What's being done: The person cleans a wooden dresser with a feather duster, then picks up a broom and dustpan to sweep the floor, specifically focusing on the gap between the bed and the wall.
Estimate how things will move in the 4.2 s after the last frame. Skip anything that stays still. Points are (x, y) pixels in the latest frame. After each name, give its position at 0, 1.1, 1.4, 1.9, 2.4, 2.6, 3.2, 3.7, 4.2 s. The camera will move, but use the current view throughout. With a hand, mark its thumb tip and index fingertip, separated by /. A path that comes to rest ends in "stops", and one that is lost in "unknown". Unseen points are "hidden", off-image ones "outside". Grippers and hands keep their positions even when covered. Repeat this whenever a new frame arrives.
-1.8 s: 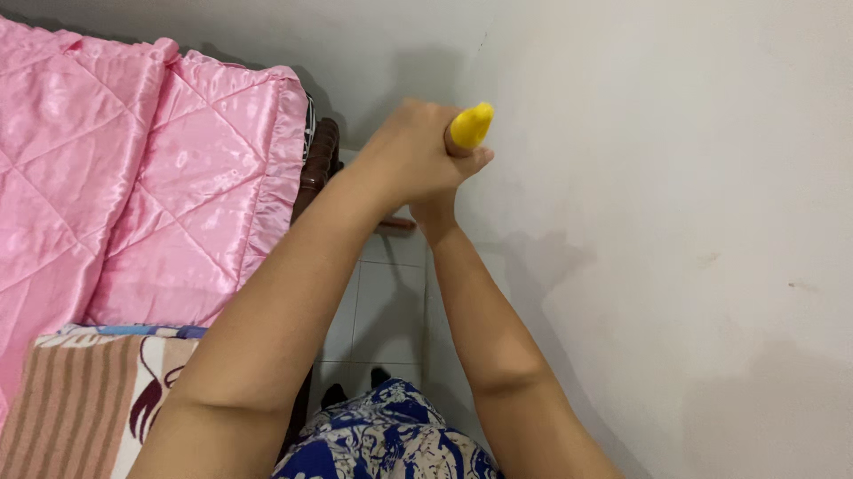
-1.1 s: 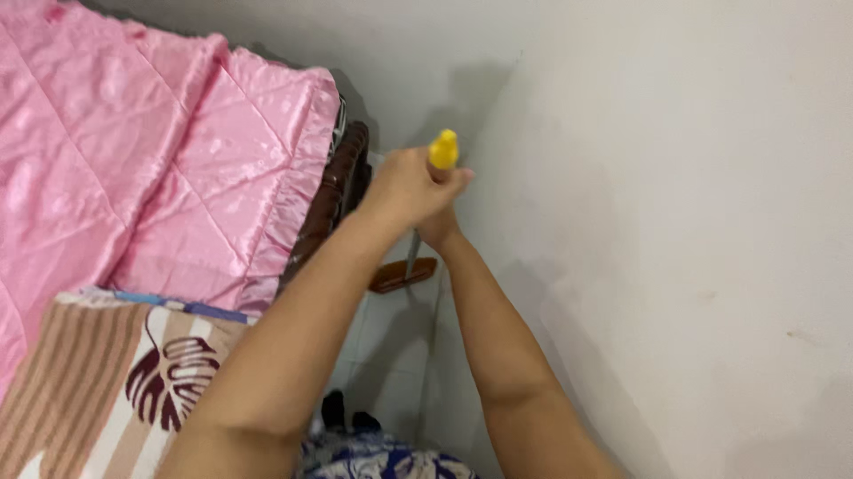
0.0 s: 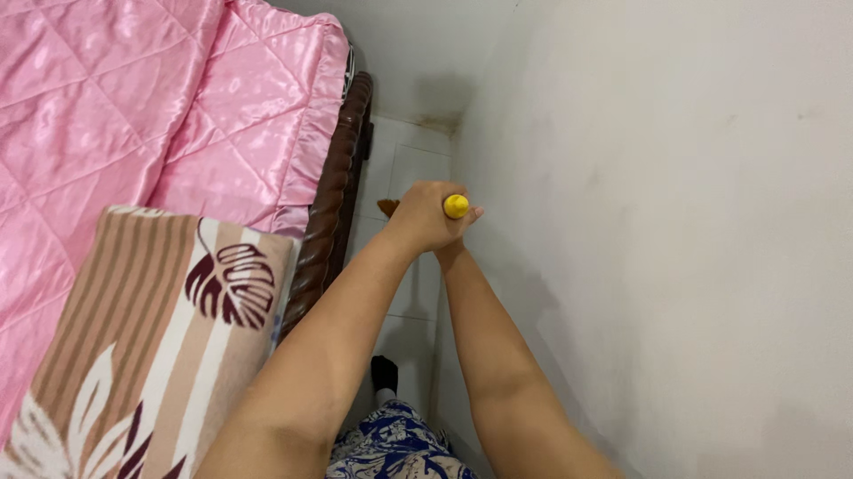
broom with yellow-tipped handle: (435, 213) (449, 326) (447, 336) (430, 287) (450, 302) (453, 290) (444, 355) outside outside
left hand: (480, 214)/(459, 214) (498, 353)/(479, 340) (517, 346)/(484, 334) (502, 295)/(463, 280) (530, 316)/(490, 288) (518, 332)/(487, 310) (490, 410)/(481, 391) outside outside
right hand: (443, 188)/(420, 193) (430, 294)/(425, 276) (419, 279)/(435, 262) (446, 245)/(423, 246) (410, 281)/(416, 256) (428, 266)/(429, 243) (424, 316)/(421, 312) (410, 453)/(418, 436) (454, 456)/(435, 424)

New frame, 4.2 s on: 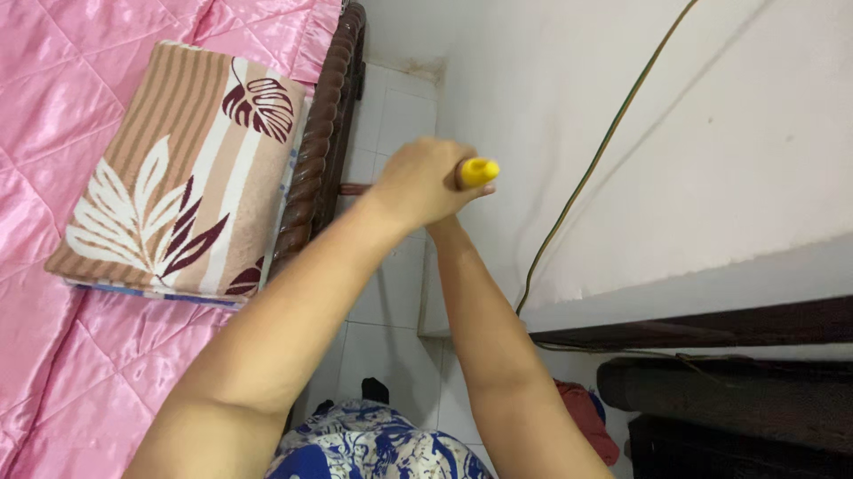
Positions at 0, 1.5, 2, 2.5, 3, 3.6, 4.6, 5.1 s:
broom with yellow-tipped handle: (429, 186) (443, 203) (443, 195) (442, 221) (433, 284) (444, 415) (435, 407) outside
left hand: (495, 194)/(472, 181) (498, 193)/(462, 177) (497, 180)/(463, 183) (491, 224)/(471, 221) (482, 299)/(467, 289) (500, 450)/(482, 432) (491, 440)/(472, 411) outside
right hand: (440, 170)/(425, 159) (399, 214)/(398, 198) (419, 184)/(423, 175) (427, 208)/(426, 204) (414, 260)/(414, 249) (405, 372)/(409, 345) (383, 403)/(373, 380) (389, 436)/(368, 437)

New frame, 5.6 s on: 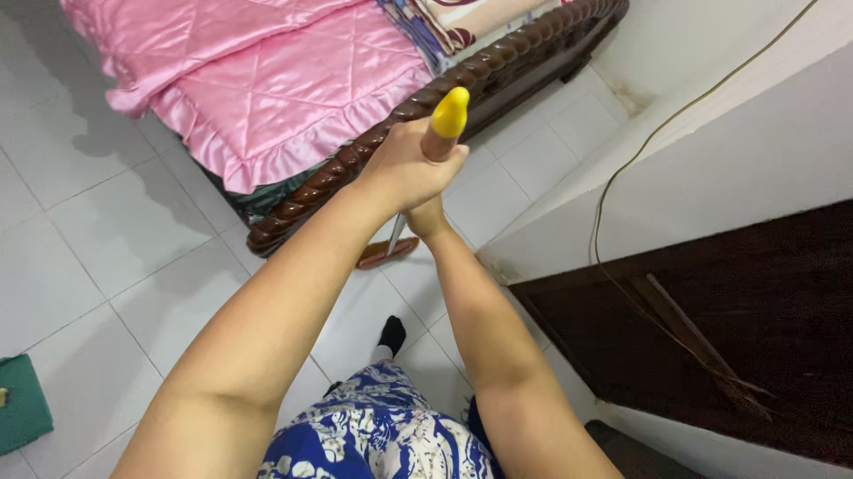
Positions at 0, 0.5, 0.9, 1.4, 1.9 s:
broom with yellow-tipped handle: (416, 186) (402, 234) (414, 214) (464, 225) (529, 207)
left hand: (465, 154)/(450, 148) (434, 243)/(426, 227) (476, 192)/(453, 172) (519, 224)/(501, 219) (597, 214)/(566, 197)
right hand: (394, 174)/(393, 161) (385, 215)/(374, 208) (382, 202)/(380, 183) (440, 205)/(431, 206) (485, 194)/(489, 185)

